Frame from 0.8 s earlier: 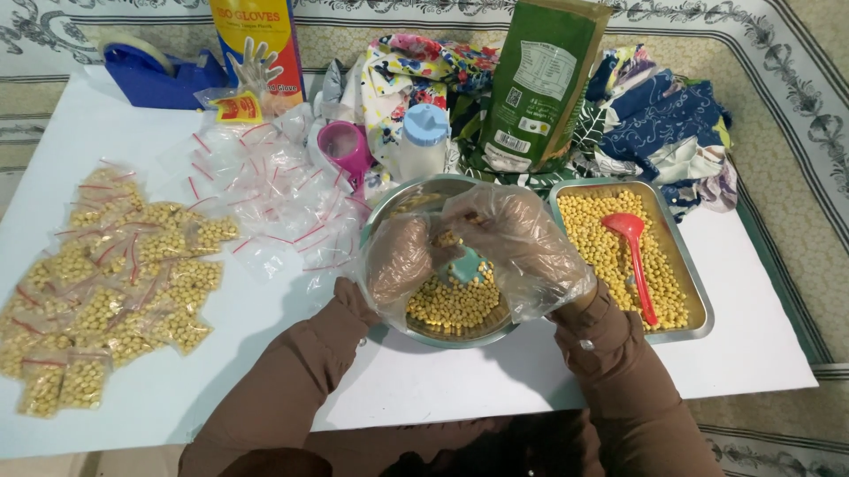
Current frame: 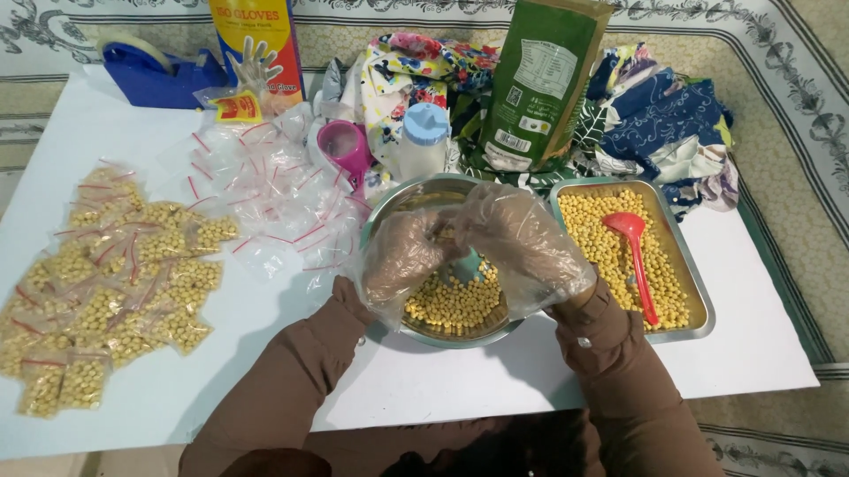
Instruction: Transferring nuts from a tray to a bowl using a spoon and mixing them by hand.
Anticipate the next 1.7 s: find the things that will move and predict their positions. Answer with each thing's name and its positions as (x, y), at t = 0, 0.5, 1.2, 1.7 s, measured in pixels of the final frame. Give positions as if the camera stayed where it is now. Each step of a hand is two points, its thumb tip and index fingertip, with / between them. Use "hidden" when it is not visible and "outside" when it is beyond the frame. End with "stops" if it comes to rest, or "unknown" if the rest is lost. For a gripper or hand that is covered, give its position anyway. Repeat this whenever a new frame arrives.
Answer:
small clear zip bag of yellow nuts: (446, 236) (446, 227) (436, 249) (437, 255)
left hand: (470, 249)/(460, 224) (463, 231)/(457, 227) (442, 236)/(445, 233) (439, 240)/(440, 234)
right hand: (464, 238)/(450, 228) (465, 218)/(454, 196) (441, 231)/(441, 233) (450, 238)/(448, 237)

